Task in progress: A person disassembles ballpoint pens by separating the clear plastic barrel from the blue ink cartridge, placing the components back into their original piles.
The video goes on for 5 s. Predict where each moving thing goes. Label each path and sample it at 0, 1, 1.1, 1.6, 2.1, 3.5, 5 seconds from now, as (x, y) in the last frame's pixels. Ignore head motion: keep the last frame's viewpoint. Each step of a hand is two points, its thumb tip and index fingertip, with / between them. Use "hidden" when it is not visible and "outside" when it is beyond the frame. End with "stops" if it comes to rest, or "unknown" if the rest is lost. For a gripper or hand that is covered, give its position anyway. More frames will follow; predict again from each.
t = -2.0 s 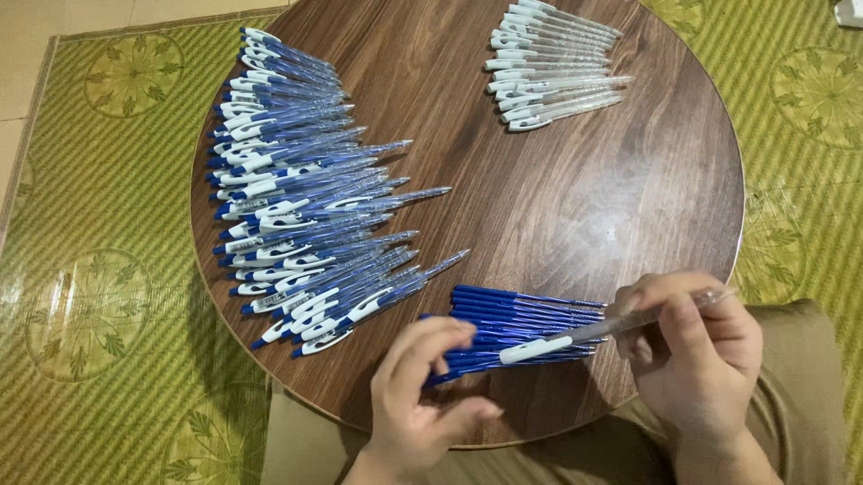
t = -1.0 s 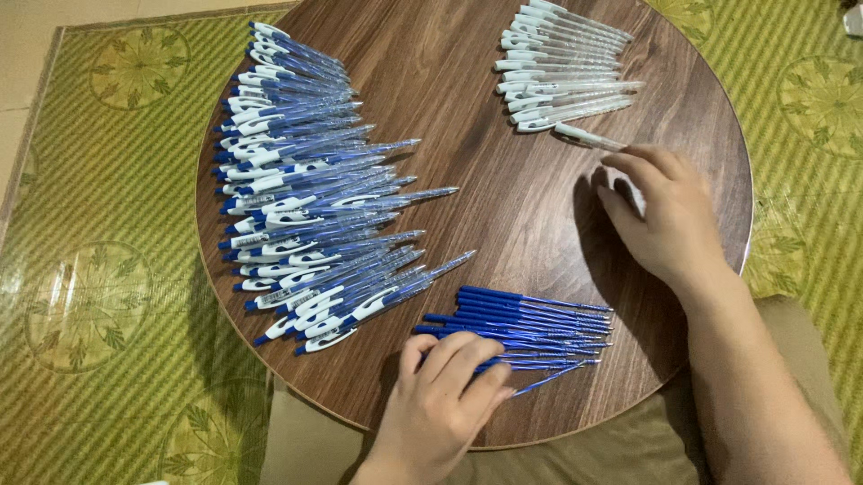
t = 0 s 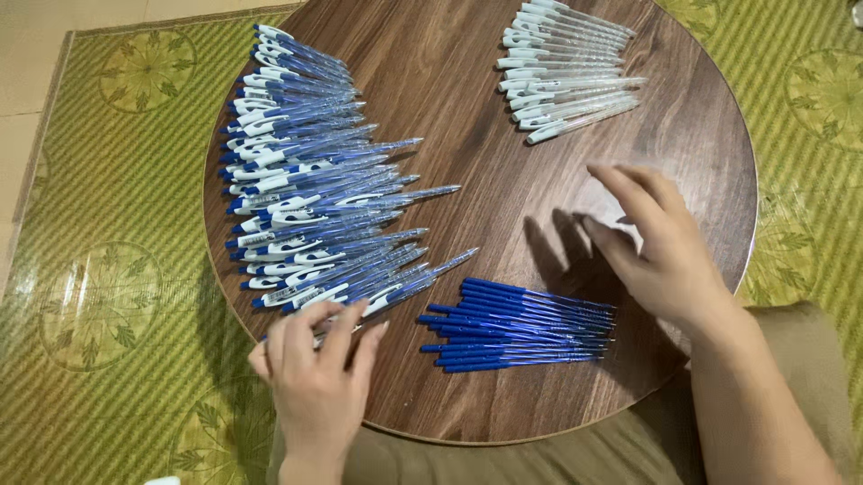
clear pen barrel with white clip: (417, 282) (530, 327) (576, 302) (609, 322) (659, 215) (552, 119) (552, 119)
clear pen barrel with white clip: (375, 313) (375, 313) (375, 313) (375, 313) (375, 313) (524, 341) (595, 162)
blue ink cartridge: hidden (502, 331) (482, 323) (507, 355) (522, 365) hidden hidden
blue ink cartridge: hidden hidden hidden hidden hidden (513, 347) (517, 369)
left hand: (381, 327)/(361, 305) (407, 336)/(418, 342) (395, 333)/(407, 341) (491, 370)/(490, 342) (505, 372)/(505, 365) (415, 410)/(432, 370) (513, 380)/(512, 357)
right hand: (593, 228)/(591, 168) (589, 328)/(562, 320) (645, 294)/(614, 293) (678, 295)/(638, 297) (711, 196)/(688, 208) (596, 296)/(563, 310) (628, 180)/(641, 153)

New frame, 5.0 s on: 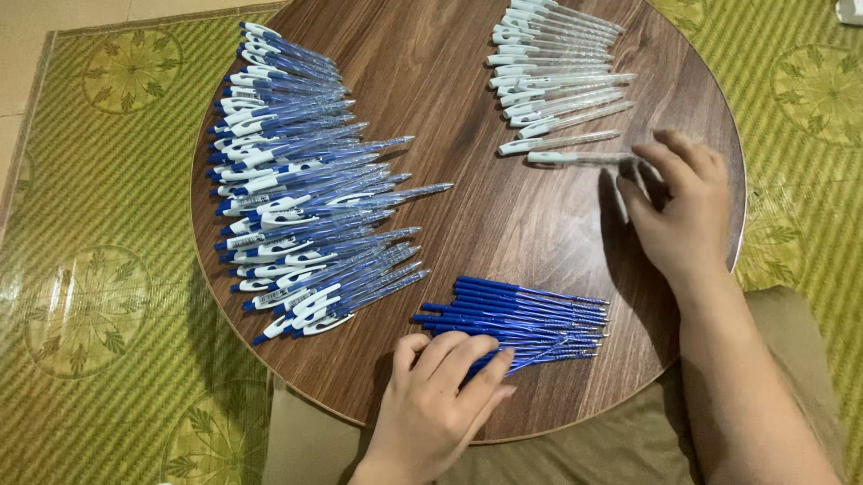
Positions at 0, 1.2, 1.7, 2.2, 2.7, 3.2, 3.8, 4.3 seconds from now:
clear pen barrel with white clip: (588, 159) (572, 119) stops
clear pen barrel with white clip: (364, 302) (375, 307) (508, 330) (584, 316) (548, 353) (566, 349) (574, 358) (723, 271)
blue ink cartridge: (512, 368) (493, 364) hidden hidden hidden hidden hidden hidden
blue ink cartridge: hidden (373, 309) (501, 334) (572, 320) (530, 358) (544, 356) (523, 371) (497, 364)
left hand: (509, 379)/(508, 356) (355, 336)/(334, 329) (403, 386)/(409, 369) (391, 356)/(421, 353) (409, 360)/(439, 378) (414, 371)/(437, 385) (456, 401)/(461, 346) (459, 376)/(462, 369)
right hand: (621, 176)/(633, 149) (573, 264)/(564, 232) (583, 284)/(558, 296) (690, 293)/(636, 298) (652, 344)/(604, 341) (645, 346)/(614, 327) (642, 348)/(604, 339) (850, 235)/(816, 223)

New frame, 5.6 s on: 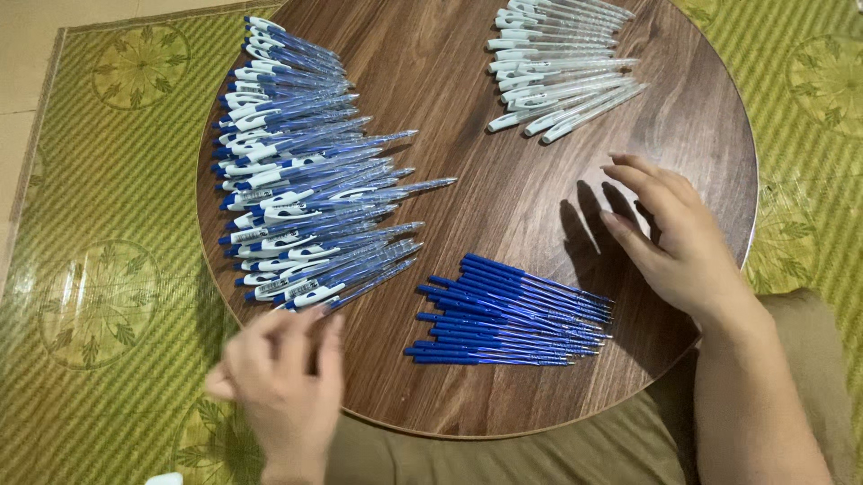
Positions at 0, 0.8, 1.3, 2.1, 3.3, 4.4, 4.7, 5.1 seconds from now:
clear pen barrel with white clip: (355, 292) (532, 322) (585, 311) (685, 304) (588, 132) stops
clear pen barrel with white clip: hidden (340, 285) (340, 285) (340, 285) (340, 285) (412, 303) (498, 315) (529, 320)
blue ink cartridge: (352, 295) (523, 327) (527, 330) (497, 368) (498, 369) (496, 366) (496, 366) hidden
blue ink cartridge: hidden hidden hidden hidden hidden (408, 307) (493, 318) (522, 327)
left hand: (335, 318)/(317, 312) (431, 386)/(434, 371) (412, 351)/(429, 362) (480, 381)/(474, 369) (453, 375)/(447, 379) (349, 352)/(334, 346) (398, 365)/(398, 362) (430, 368)/(439, 384)
right hand: (607, 220)/(606, 170) (589, 279)/(560, 293) (658, 288)/(614, 300) (834, 264)/(749, 280) (611, 196)/(579, 169) (535, 295)/(521, 231) (587, 259)/(555, 275) (596, 283)/(568, 298)

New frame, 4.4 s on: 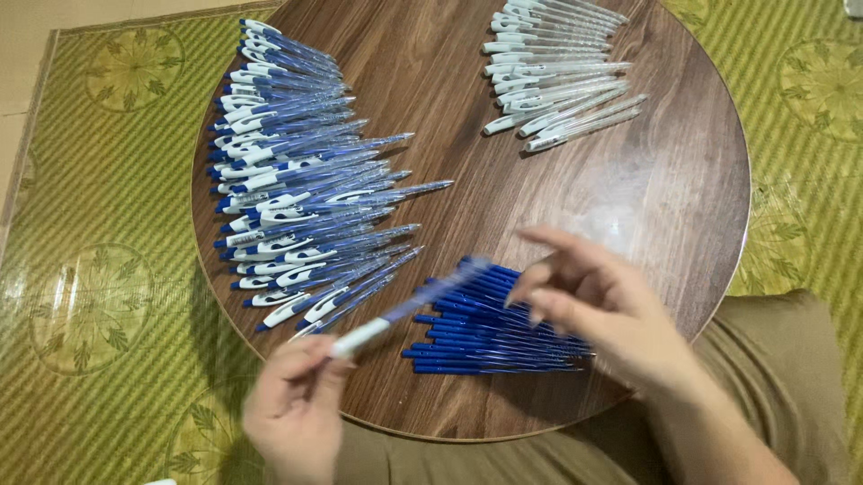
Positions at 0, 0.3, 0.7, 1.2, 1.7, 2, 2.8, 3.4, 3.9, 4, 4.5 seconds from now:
clear pen barrel with white clip: (409, 307) (496, 319) (527, 325) (600, 290) (672, 276) (638, 196) (587, 133) stops
clear pen barrel with white clip: (340, 311) (340, 311) (340, 311) (340, 311) (340, 311) (340, 311) (340, 311) (491, 343) (532, 319) (530, 309) (586, 298)
blue ink cartridge: (405, 310) (490, 321) (519, 330) (491, 340) (481, 359) (506, 382) (500, 375) hidden hidden hidden hidden
blue ink cartridge: hidden hidden hidden hidden hidden hidden hidden (487, 343) (523, 321) (520, 312) (502, 327)
left hand: (345, 357)/(330, 351) (395, 369)/(395, 367) (427, 372)/(437, 388) (380, 383)/(442, 365) (461, 367)/(457, 361) (519, 384)/(499, 383) (395, 361)/(386, 344) (456, 381)/(432, 357) (423, 344)/(445, 352) (411, 330)/(433, 341) (407, 322)/(430, 368)
right hand: (532, 298)/(517, 233) (583, 261)/(552, 277) (593, 286)/(565, 300) (705, 237)/(659, 259) (817, 204)/(739, 233) (721, 161)/(685, 182) (620, 179)/(614, 156) (548, 337)/(504, 302) (604, 297)/(570, 302) (600, 289)/(566, 291) (695, 278)/(649, 278)

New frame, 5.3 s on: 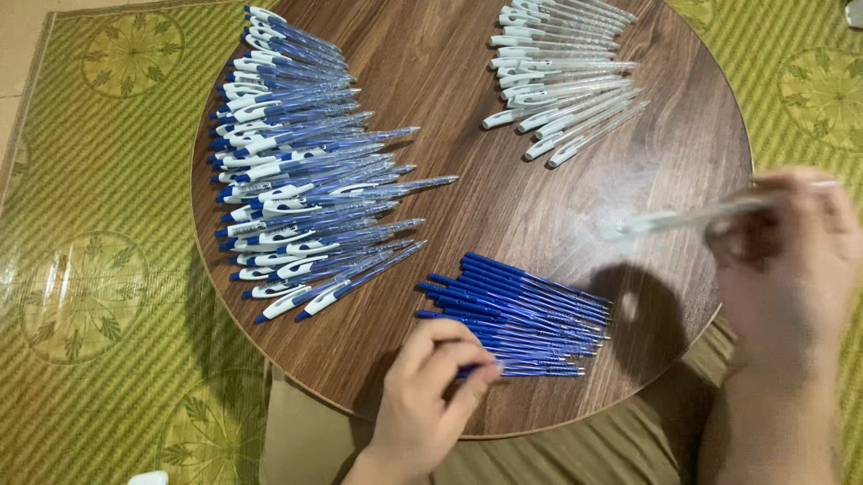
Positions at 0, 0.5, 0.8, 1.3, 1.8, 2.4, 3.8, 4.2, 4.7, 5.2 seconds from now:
clear pen barrel with white clip: (708, 213) (592, 143) stops
clear pen barrel with white clip: (364, 278) (364, 278) (363, 278) (468, 299) (520, 322) (609, 316) (559, 31) stops
clear pen barrel with white clip: (334, 280) (334, 280) (334, 280) (334, 280) (334, 280) (334, 280) (342, 276) (365, 315) (487, 369) (532, 380)
blue ink cartridge: hidden hidden hidden (462, 302) (506, 324) (490, 360) (499, 362) stops
blue ink cartridge: hidden hidden hidden hidden hidden hidden (339, 278) (360, 316) (481, 370) (520, 379)
left hand: (495, 366)/(487, 359) (491, 388)/(485, 375) (354, 326)/(323, 301) (395, 342)/(382, 335) (402, 341)/(413, 355) (454, 384)/(455, 336) (325, 311)/(281, 294) (346, 319)/(322, 304) (448, 398)/(427, 384) (422, 382)/(442, 349)
right hand: (781, 181)/(766, 189) (644, 189)/(649, 160) (620, 193)/(614, 160) (541, 310)/(514, 252) (594, 313)/(553, 312) (707, 292)/(649, 298) (671, 148)/(647, 122) (608, 347)/(590, 330) (566, 411)/(526, 334) (608, 389)/(570, 376)

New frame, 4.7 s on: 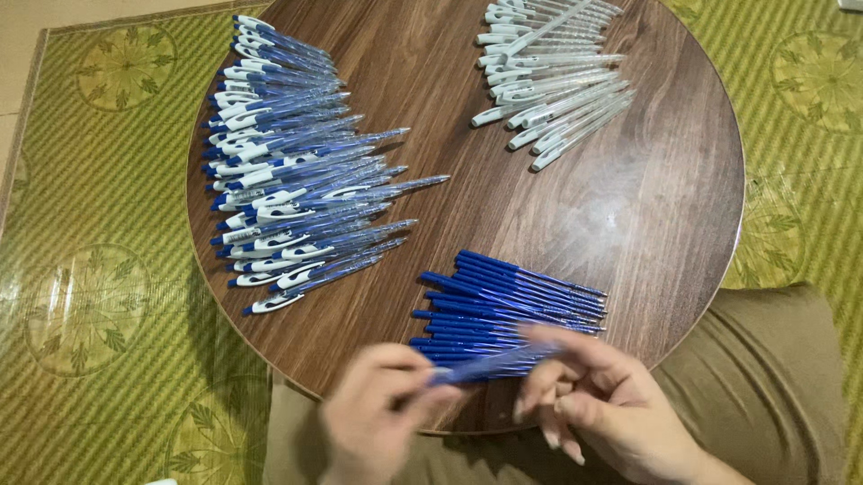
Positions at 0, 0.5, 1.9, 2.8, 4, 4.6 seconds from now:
clear pen barrel with white clip: (488, 365) (531, 374) (612, 73) (546, 35) stops
blue pen with white clip: hidden hidden hidden hidden (364, 259) (390, 276)
blue ink cartridge: (483, 366) (520, 374) (503, 378) (506, 371) hidden hidden
pile of blue ink cartridges: (506, 309) (506, 309) (506, 309) (506, 309) (503, 292) (538, 275)
left hand: (451, 395)/(430, 382) (424, 380)/(443, 347) (499, 369)/(489, 344) (487, 372)/(498, 374) (497, 352)/(490, 235) (533, 328)/(507, 229)
right hand: (566, 404)/(526, 329) (608, 381)/(570, 370) (686, 65)/(642, 74) (616, 65)/(600, 45) (523, 344)/(511, 263) (608, 239)/(582, 211)

